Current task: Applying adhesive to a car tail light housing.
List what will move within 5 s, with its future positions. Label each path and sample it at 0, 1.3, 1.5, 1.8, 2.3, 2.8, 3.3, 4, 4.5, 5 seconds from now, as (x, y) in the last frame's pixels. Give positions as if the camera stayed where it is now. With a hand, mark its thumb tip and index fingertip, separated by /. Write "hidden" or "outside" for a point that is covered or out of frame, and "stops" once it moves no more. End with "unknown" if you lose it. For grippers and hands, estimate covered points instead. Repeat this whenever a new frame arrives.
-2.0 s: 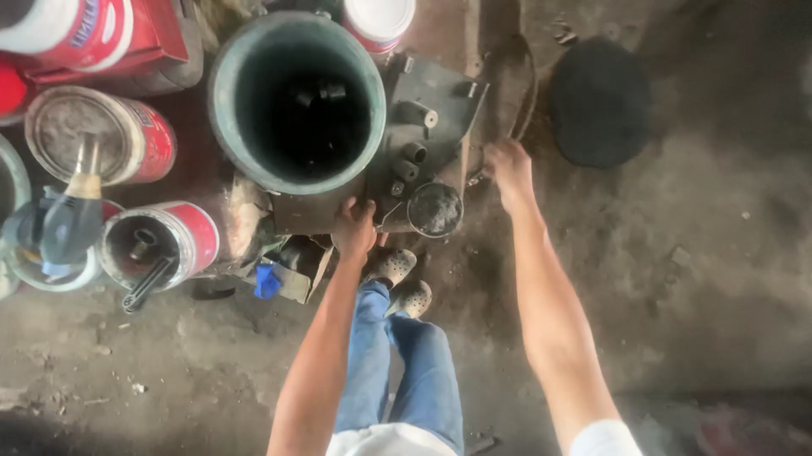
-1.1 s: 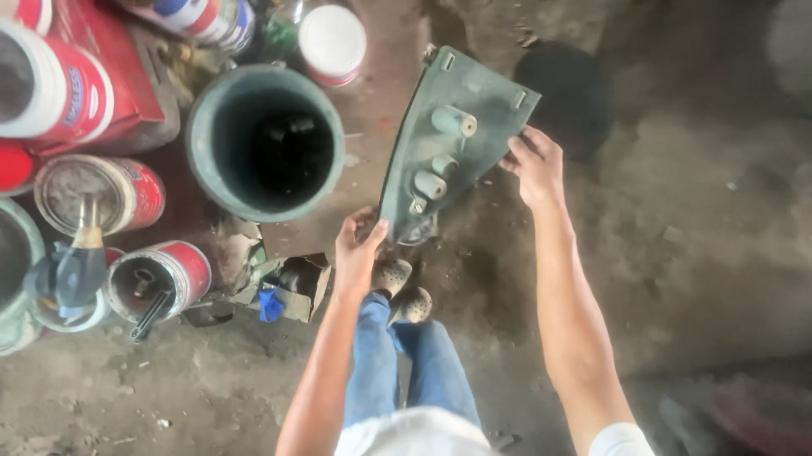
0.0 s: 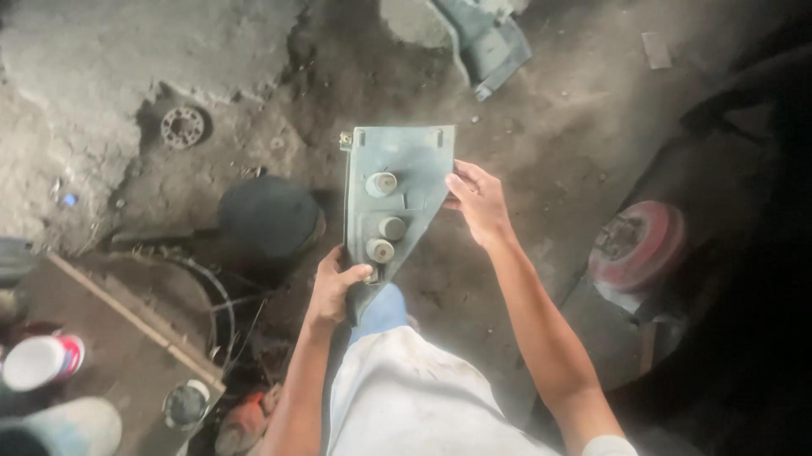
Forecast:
gray-green plastic tail light housing: (391, 200) outside outside outside outside (341, 85) (302, 211) (160, 290) (170, 281) (168, 270)
small white glue bottle: hidden outside outside outside outside outside (403, 104) (258, 215) (265, 221) (267, 216)
left hand: (368, 269)/(360, 243) outside outside outside outside (436, 71)/(407, 99) (406, 188)/(373, 229) (324, 290)/(270, 326) (321, 283)/(291, 276) (311, 283)/(285, 272)
right hand: (449, 177)/(446, 161) outside outside outside outside outside (366, 161)/(359, 141) (253, 240)/(223, 231) (256, 246)/(227, 234) (255, 250)/(227, 237)

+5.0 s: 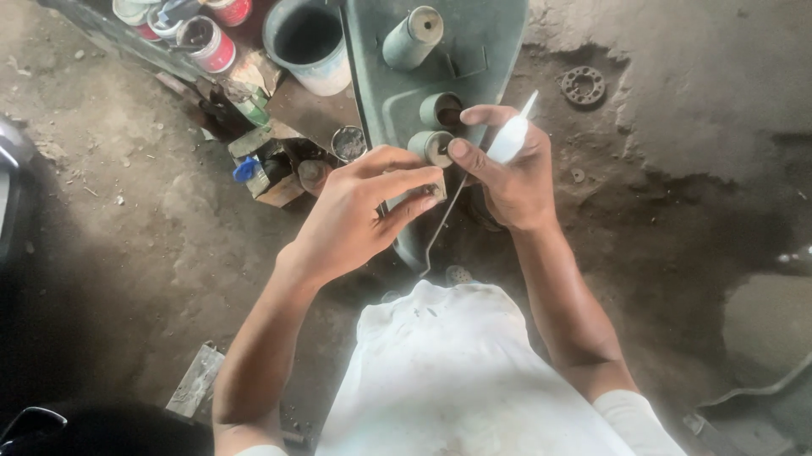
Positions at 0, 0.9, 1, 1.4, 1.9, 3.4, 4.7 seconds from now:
gray-green plastic tail light housing: (429, 73) (440, 68) (439, 67) (442, 68) (451, 58) (432, 105) (432, 128)
small white glue bottle: (509, 137) (516, 134) (514, 135) (515, 138) (517, 139) (475, 209) (449, 227)
left hand: (431, 201)/(442, 172) (430, 198)/(445, 174) (431, 199)/(443, 174) (430, 196)/(444, 173) (437, 206)/(438, 173) (443, 275)/(416, 247) (425, 279)/(408, 265)
right hand: (458, 145)/(468, 118) (456, 138)/(469, 112) (453, 141)/(468, 112) (454, 141)/(467, 114) (453, 143)/(467, 118) (473, 221)/(490, 194) (459, 243)/(479, 214)

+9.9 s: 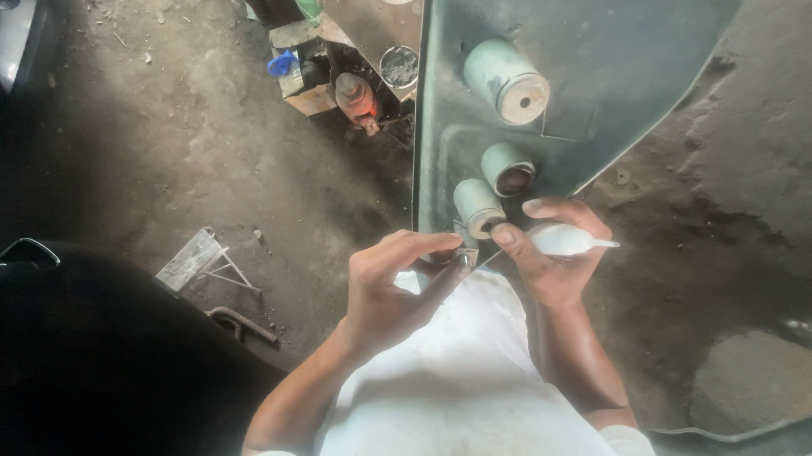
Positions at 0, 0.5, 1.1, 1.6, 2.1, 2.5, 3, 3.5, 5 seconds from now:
gray-green plastic tail light housing: (525, 101) (526, 104) (470, 110) (397, 89) (387, 75) (387, 71) (394, 73) (397, 73) (403, 72)
small white glue bottle: (565, 239) (562, 232) (533, 218) (478, 229) (478, 218) (478, 213) stops
left hand: (461, 263)/(459, 236) (466, 258)/(425, 190) (453, 257)/(418, 186) (428, 224)/(367, 171) (427, 218)/(351, 162) stops
right hand: (502, 238)/(532, 214) (510, 227)/(535, 205) (490, 223)/(509, 207) (435, 231)/(453, 230) (430, 211)/(453, 223) (432, 207)/(452, 219) stops

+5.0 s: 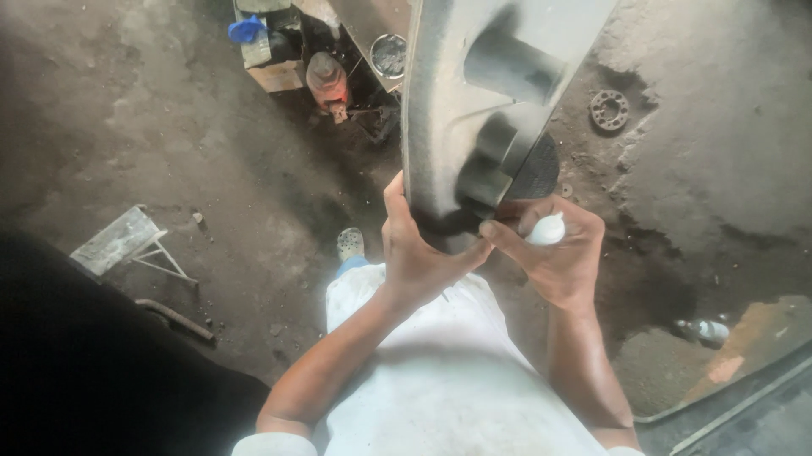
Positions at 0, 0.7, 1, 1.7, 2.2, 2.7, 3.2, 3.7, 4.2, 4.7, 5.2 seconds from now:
gray-green plastic tail light housing: (490, 81) (527, 107) (530, 108) (525, 107) (523, 106) (524, 98) (535, 86) (533, 78) stops
small white glue bottle: (547, 231) (555, 243) (559, 242) (558, 244) (555, 243) (595, 234) (586, 203) (560, 207) (557, 209) stops
left hand: (492, 234)/(417, 164) (507, 243)/(457, 173) (511, 247)/(460, 174) (510, 247)/(455, 175) (505, 246)/(454, 175) (503, 247)/(450, 169) (511, 247)/(448, 169) (515, 243)/(448, 165) stops
right hand: (494, 227)/(519, 235) (504, 238)/(533, 252) (505, 239)/(534, 253) (505, 240)/(532, 252) (502, 241)/(532, 252) (604, 239)/(618, 206) (586, 229)/(612, 196) (546, 225)/(595, 183) stops

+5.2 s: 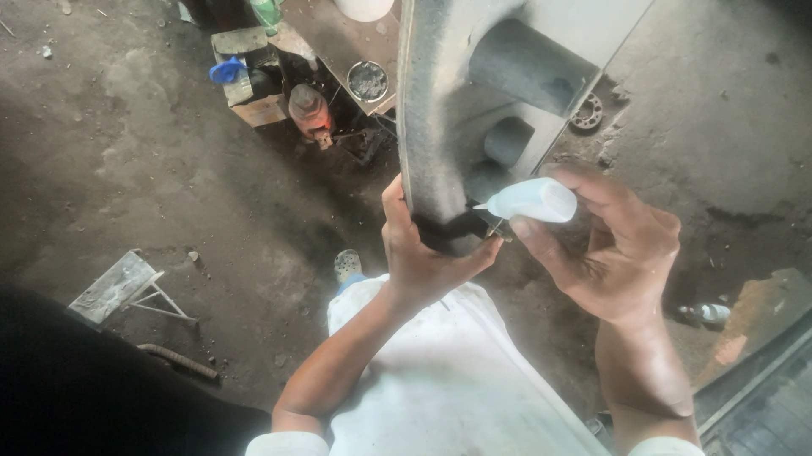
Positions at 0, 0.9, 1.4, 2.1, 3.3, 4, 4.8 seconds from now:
gray-green plastic tail light housing: (499, 79) (502, 78) (508, 78) (507, 78) (447, 42) (425, 53) (430, 59)
small white glue bottle: (533, 200) (540, 203) (541, 210) (549, 210) (583, 283) hidden hidden
left hand: (502, 236)/(425, 167) (501, 233)/(421, 169) (506, 235)/(422, 169) (507, 235)/(422, 170) (479, 225)/(406, 165) (467, 224)/(387, 169) (472, 229)/(398, 174)
right hand: (525, 216)/(560, 170) (539, 216)/(568, 172) (534, 219)/(565, 180) (544, 217)/(578, 175) (579, 320)/(580, 267) outside outside

